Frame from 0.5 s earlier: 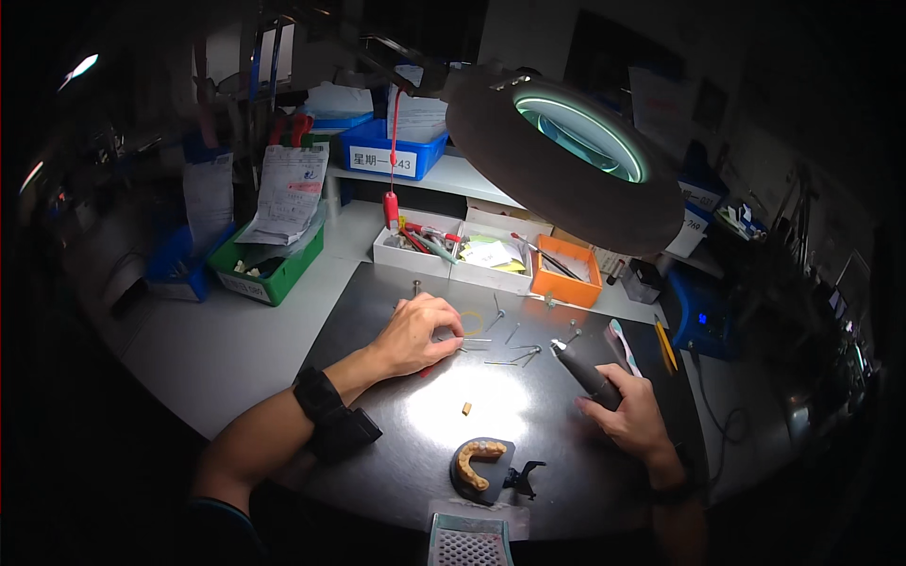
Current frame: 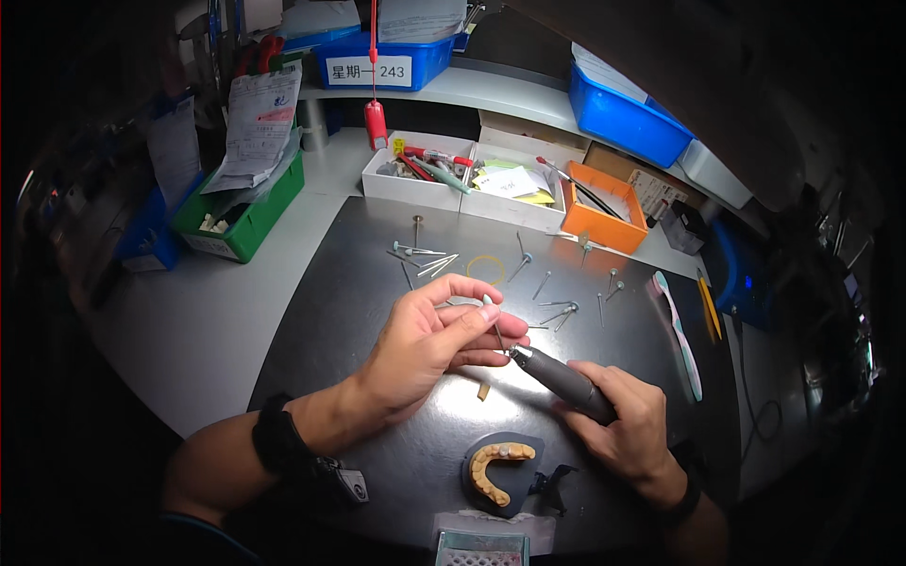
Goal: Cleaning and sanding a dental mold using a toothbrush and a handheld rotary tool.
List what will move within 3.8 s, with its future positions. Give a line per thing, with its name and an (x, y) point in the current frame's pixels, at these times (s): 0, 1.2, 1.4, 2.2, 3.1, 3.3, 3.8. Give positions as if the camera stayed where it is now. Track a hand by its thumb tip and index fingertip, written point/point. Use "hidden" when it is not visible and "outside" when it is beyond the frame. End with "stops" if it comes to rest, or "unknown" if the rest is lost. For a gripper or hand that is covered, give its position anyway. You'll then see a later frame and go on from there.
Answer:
dark gray handheld rotary tool: (563, 382) (586, 351) (601, 382) (655, 327) (678, 397) (649, 421) (602, 463)
grinding bur with pale green tip: (495, 323) (543, 287) (536, 277) (528, 333) (610, 320) (566, 352) (534, 375)
left hand: (491, 309)/(500, 297) (545, 297)/(580, 316) (565, 333)/(594, 306) (626, 366)/(656, 313) (501, 502)/(520, 434) (501, 501)/(512, 438) (511, 464)/(515, 436)
right hand: (561, 406)/(576, 365) (595, 397)/(594, 361) (605, 395)/(582, 389) (624, 382)/(666, 334) (676, 406)/(646, 328) (625, 424)/(594, 357) (535, 462)/(548, 425)

